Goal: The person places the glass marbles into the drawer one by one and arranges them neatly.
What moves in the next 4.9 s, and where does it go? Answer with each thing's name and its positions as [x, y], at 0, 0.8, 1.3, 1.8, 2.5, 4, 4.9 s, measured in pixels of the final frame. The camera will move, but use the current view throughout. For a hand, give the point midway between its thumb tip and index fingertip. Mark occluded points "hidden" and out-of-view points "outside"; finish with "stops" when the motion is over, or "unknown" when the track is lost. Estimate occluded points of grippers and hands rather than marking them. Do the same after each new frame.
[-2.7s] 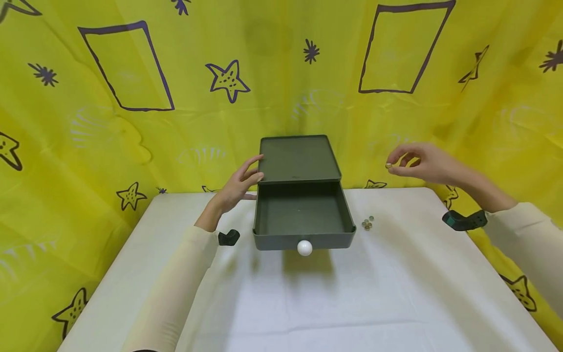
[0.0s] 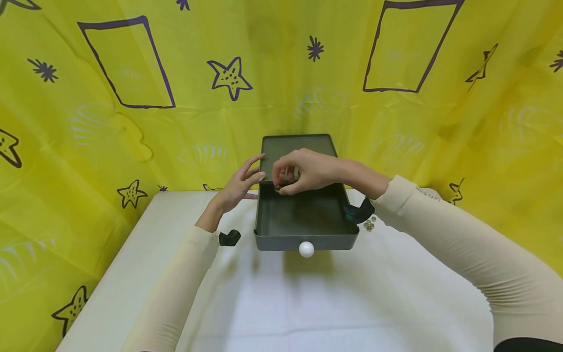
amber glass marble: [277, 189] [276, 223] hidden hidden hidden hidden hidden
right hand: [283, 191] [281, 191] [288, 186] [306, 180] [338, 172] [383, 196] [380, 212]

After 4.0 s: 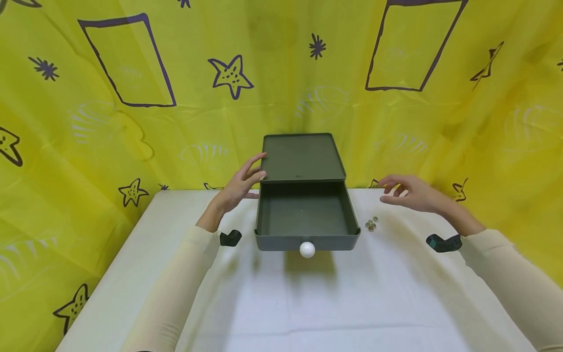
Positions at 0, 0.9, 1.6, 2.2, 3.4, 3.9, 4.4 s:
green glass marble: [376, 219] [376, 219] [376, 219] [376, 219] [378, 219] [382, 213] [384, 196]
right hand: [385, 196] [382, 212] [380, 218] [381, 220] [382, 221] [386, 214] [389, 199]

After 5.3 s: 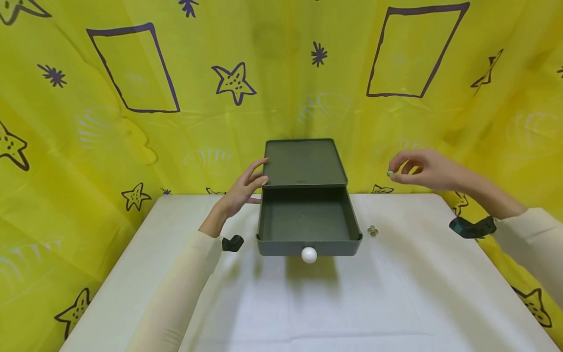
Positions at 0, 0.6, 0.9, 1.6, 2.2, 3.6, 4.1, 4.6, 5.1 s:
green glass marble: [391, 174] [374, 169] [356, 169] [314, 180] [290, 190] [283, 233] hidden hidden hidden
right hand: [397, 179] [382, 173] [364, 173] [321, 182] [296, 191] [294, 192] [305, 187] [331, 180] [362, 181]

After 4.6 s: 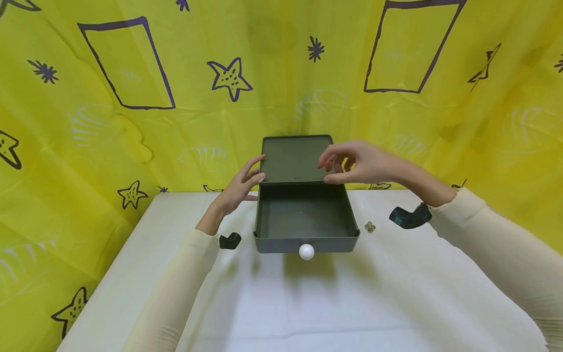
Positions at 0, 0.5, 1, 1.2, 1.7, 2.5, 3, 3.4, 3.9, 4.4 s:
right hand: [328, 177] [359, 178] [374, 191] [377, 197] [380, 210] [379, 225] stops

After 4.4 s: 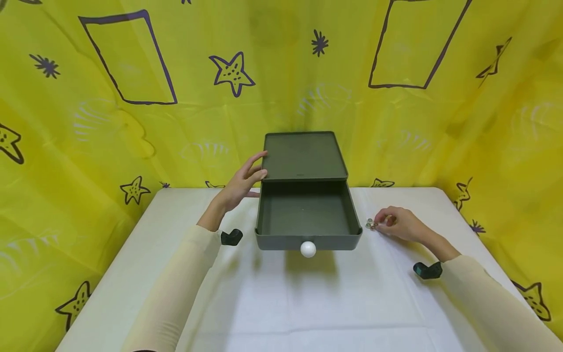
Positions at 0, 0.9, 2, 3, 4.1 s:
yellowish glass marble: [375, 225] [382, 211] [391, 176] [370, 166] [299, 181]
right hand: [382, 227] [387, 214] [398, 180] [378, 170] [306, 183]

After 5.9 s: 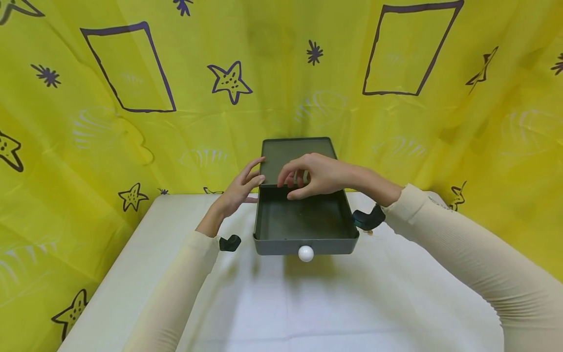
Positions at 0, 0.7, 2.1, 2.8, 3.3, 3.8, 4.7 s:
right hand: [290, 193] [309, 187] [381, 196] [380, 211] [377, 220] [375, 229] [374, 233]

